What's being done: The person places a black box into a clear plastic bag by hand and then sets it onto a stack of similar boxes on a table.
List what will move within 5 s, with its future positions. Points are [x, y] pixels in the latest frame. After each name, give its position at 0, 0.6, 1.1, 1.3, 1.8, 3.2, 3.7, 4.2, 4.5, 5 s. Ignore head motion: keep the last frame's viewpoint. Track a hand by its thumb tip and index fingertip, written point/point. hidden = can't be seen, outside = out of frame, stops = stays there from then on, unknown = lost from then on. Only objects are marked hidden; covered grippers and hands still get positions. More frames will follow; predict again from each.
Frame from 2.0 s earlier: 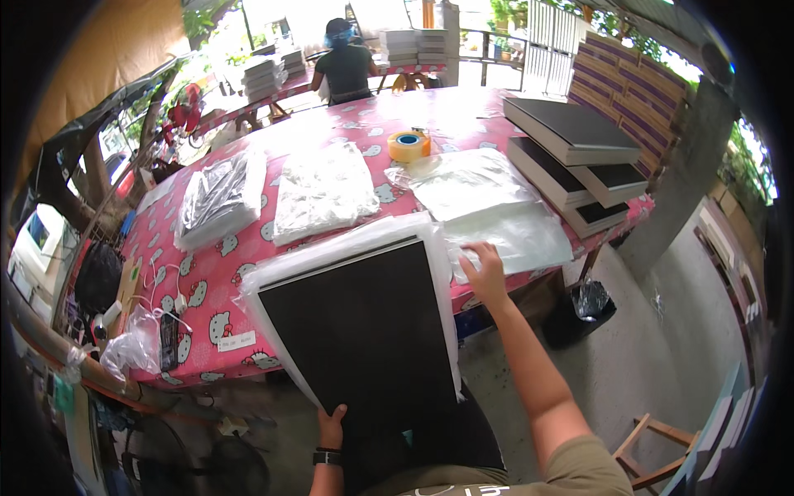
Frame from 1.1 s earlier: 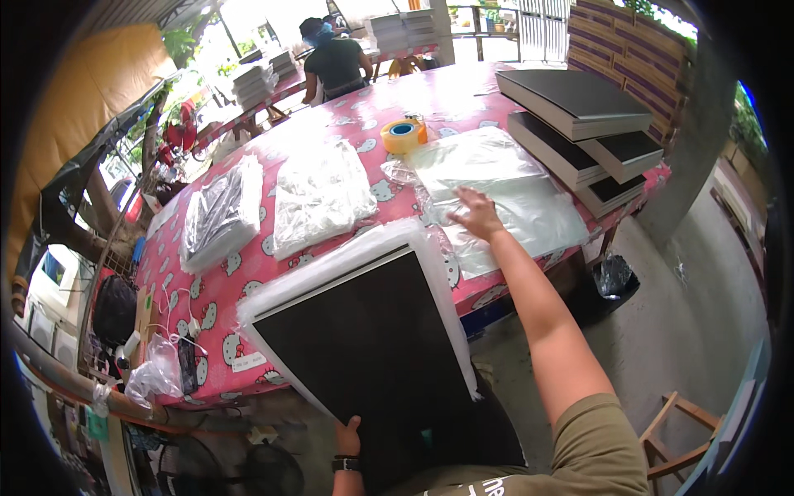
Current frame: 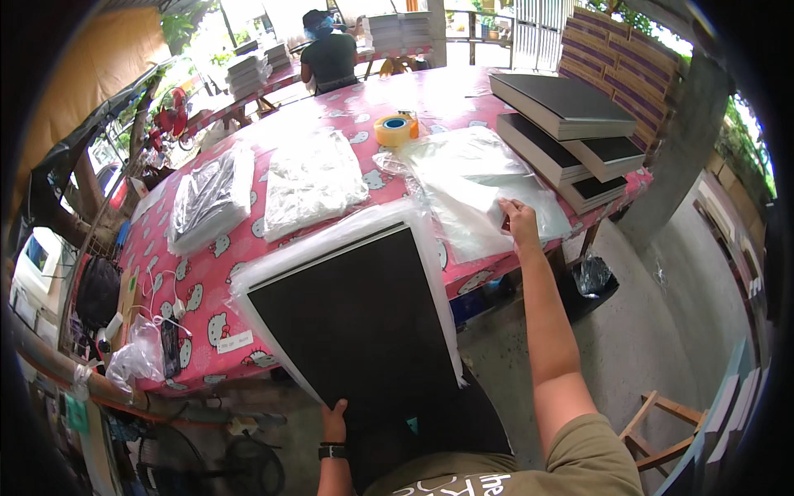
black-and-white flat board: [363, 329] [363, 329] [363, 329] [363, 329] [363, 329] [363, 329] [363, 329] [354, 359] [343, 430] [416, 471]
clear plastic bag: [478, 198] [475, 196] [406, 391] [393, 416] [379, 422] [323, 456] [306, 464] [289, 393] [280, 463] [412, 474]
left hand: [343, 399]/[327, 390] [310, 402]/[287, 390] [388, 379]/[392, 373] [377, 373]/[384, 367] [374, 361]/[384, 352] [244, 425]/[260, 415] [230, 386]/[243, 372] [256, 322]/[248, 293] [237, 402]/[232, 383] [340, 452]/[337, 439]
right hand: [499, 202]/[495, 205] [532, 199]/[527, 198] [387, 363]/[394, 348] [395, 366]/[402, 359] [391, 355]/[401, 359] [479, 471]/[467, 468] [471, 359]/[449, 356] [434, 266]/[418, 228] [476, 296]/[473, 296] [479, 397]/[473, 397]

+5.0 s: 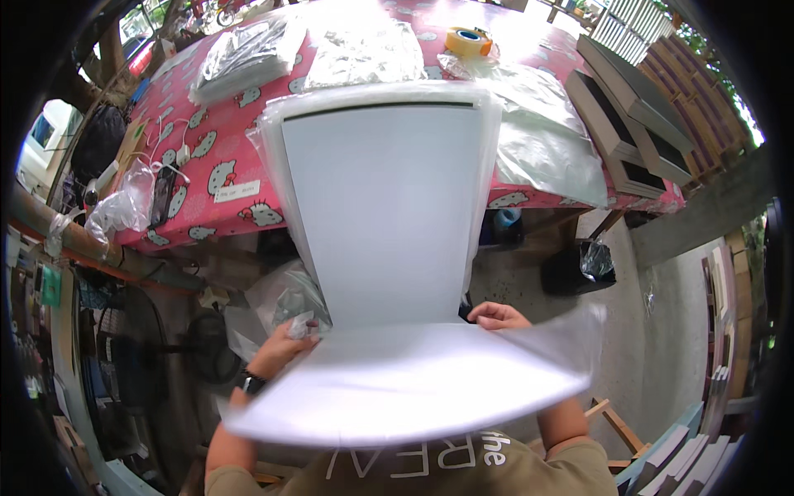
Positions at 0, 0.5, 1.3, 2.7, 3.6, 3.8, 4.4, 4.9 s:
black-and-white flat board: [403, 378] [414, 408] stops
clear plastic bag: [409, 378] [476, 422] stops
clear plastic bag: [283, 304] [278, 288] [371, 251] [378, 284] [404, 259] [398, 279] [357, 271] [365, 287]
left hand: [317, 339]/[317, 325] [256, 275]/[260, 265] [381, 225]/[388, 216] [374, 246]/[387, 239] [321, 243]/[334, 252] [257, 256]/[268, 257] [403, 294]/[398, 272] [263, 265]/[284, 261]
right hand: [481, 319]/[472, 317] [503, 244]/[504, 240] [409, 226]/[411, 229] [417, 222]/[413, 210] [521, 210]/[514, 209] [583, 198]/[574, 206] [401, 266]/[398, 262] [470, 285]/[458, 290]

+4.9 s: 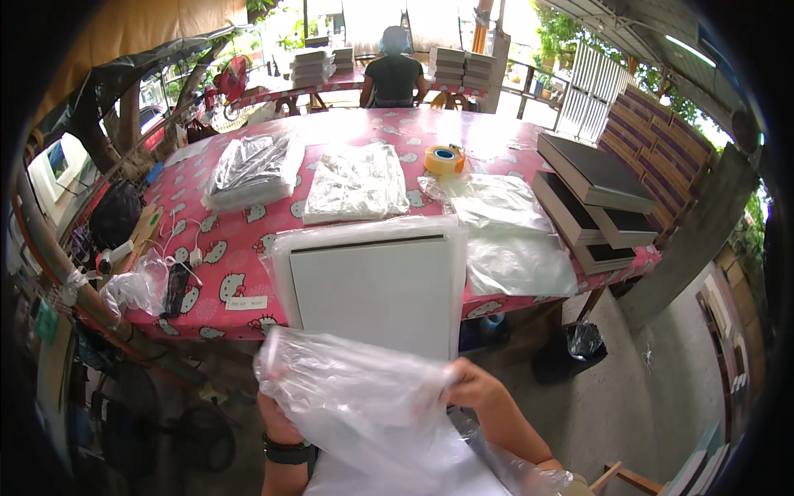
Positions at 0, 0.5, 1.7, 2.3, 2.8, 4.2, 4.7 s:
black-and-white flat board: [372, 316] [372, 316] [380, 352] [407, 465] stops
clear plastic bag: [360, 391] [342, 403] [379, 338] [419, 466] stops
clear plastic bag: hidden hidden [302, 441] [303, 434] [252, 347] [359, 363] [365, 364]
left hand: [274, 369]/[292, 368] [242, 359]/[251, 353] [290, 369]/[294, 370] [292, 395]/[289, 393] [221, 310]/[248, 288] [360, 321]/[366, 326] [328, 338]/[341, 338]
right hand: [444, 385]/[436, 390] [451, 406]/[428, 405] [472, 343]/[464, 336] [466, 380]/[468, 374] [402, 440]/[390, 424] [386, 330]/[394, 327] [444, 323]/[427, 327]

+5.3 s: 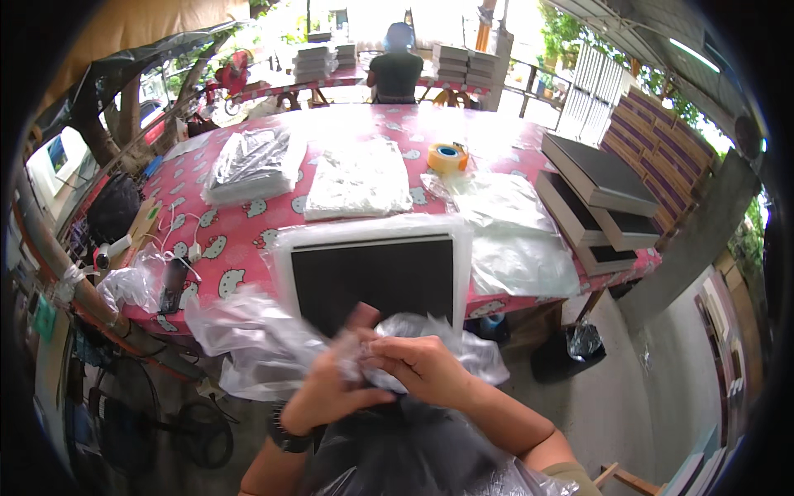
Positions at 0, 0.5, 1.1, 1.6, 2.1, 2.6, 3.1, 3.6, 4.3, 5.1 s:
black-and-white flat board: [375, 298] [375, 298] [380, 327] [389, 365] [378, 372] [411, 485] [405, 481] stops
clear plastic bag: [360, 353] [453, 377] [390, 310] [390, 349] [378, 372] [430, 484] [422, 482] stops
clear plastic bag: [254, 341] [299, 343] [289, 336] [280, 382] [312, 437] [310, 397] [243, 396] [307, 366] [362, 355] [386, 381]
left hand: [353, 384]/[354, 355] [301, 403]/[338, 403] [287, 277]/[286, 246] [259, 307]/[262, 307] [305, 424]/[306, 421] [328, 421]/[327, 411] [183, 370]/[175, 360] [319, 338]/[341, 289] [359, 333]/[366, 334] [301, 370]/[314, 365]
right hand: [391, 357]/[382, 348] [533, 318]/[504, 315] [462, 265]/[459, 241] [481, 273]/[476, 273] [475, 399]/[464, 394] [458, 395]/[455, 394] [481, 425]/[455, 418] [396, 383]/[392, 374] [385, 335]/[391, 336] [463, 330]/[451, 330]

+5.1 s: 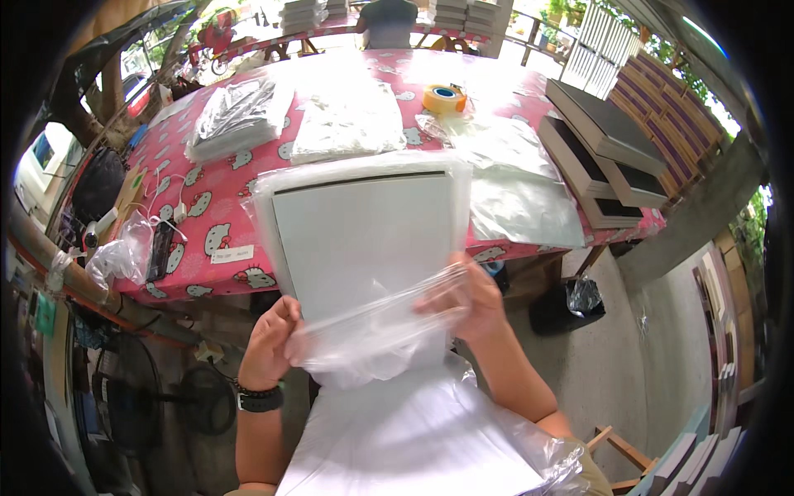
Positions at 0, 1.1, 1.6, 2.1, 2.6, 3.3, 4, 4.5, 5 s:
black-and-white flat board: [368, 267] [368, 267] [371, 283] [377, 299] [374, 283] [412, 433] stops
clear plastic bag: [378, 332] [339, 365] [368, 252] [372, 263] [376, 267] [424, 435] stops
clear plastic bag: hidden hidden hidden hidden hidden [527, 193] [516, 192] [482, 289] [390, 334]
bunch of clear plastic bags: hidden hidden hidden hidden hidden hidden [515, 192] [465, 286] [393, 330]
left hand: [288, 322]/[304, 317] [197, 318]/[222, 310] [260, 219]/[260, 194] [252, 238]/[249, 238] [292, 326]/[297, 321] [300, 358]/[294, 342] [350, 389]/[350, 380] [398, 342]/[368, 246] [364, 269]/[373, 265]
right hand: [463, 275]/[450, 275] [463, 373]/[411, 370] [457, 202]/[450, 182] [486, 226]/[486, 226] [472, 298]/[465, 292] [485, 291]/[486, 288] [546, 209]/[544, 203] [383, 298]/[369, 293] [381, 270]/[388, 266]

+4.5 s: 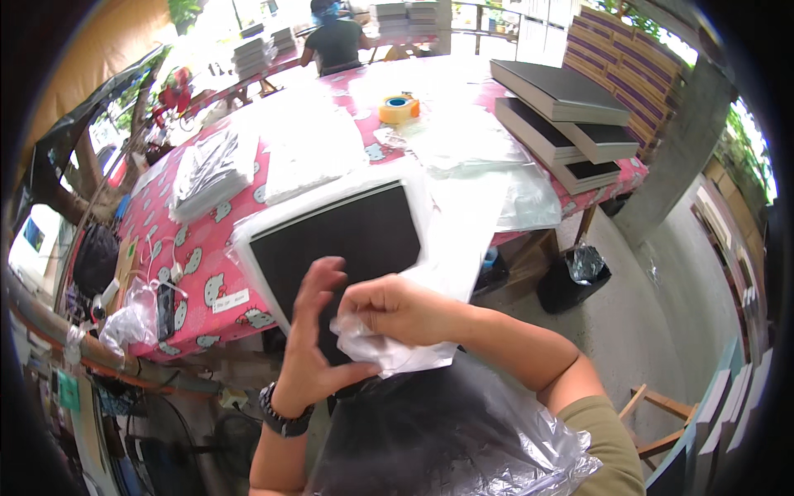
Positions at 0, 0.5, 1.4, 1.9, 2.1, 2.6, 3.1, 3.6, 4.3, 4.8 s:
black-and-white flat board: [347, 254] [347, 254] [347, 254] [347, 254] [347, 254] [347, 254] [347, 254] [357, 294] [364, 331] [428, 452]
clear plastic bag: [434, 285] [364, 345] [346, 333] [413, 269] [477, 244] [347, 357] [343, 395] [334, 261] [368, 328] [447, 452]
bunch of clear plastic bags: [434, 285] [377, 341] [364, 333] [306, 353] [216, 393] [229, 358] [197, 367] [276, 331] [297, 409] [300, 369]
left hand: [378, 351]/[331, 269] [337, 291]/[345, 285] [305, 291]/[332, 287] [231, 374]/[237, 368] [153, 413]/[144, 403] [243, 345]/[269, 337] [225, 350]/[242, 334] [259, 260]/[250, 233] [296, 392]/[302, 382] [314, 390]/[303, 385]
right hand: [359, 313]/[346, 311] [355, 287]/[362, 282] [368, 273]/[375, 276] [558, 194]/[561, 206] [573, 180]/[568, 193] [441, 403]/[432, 400] [477, 354]/[448, 352] [415, 209]/[404, 181] [473, 327]/[460, 324] [459, 337]/[460, 330]

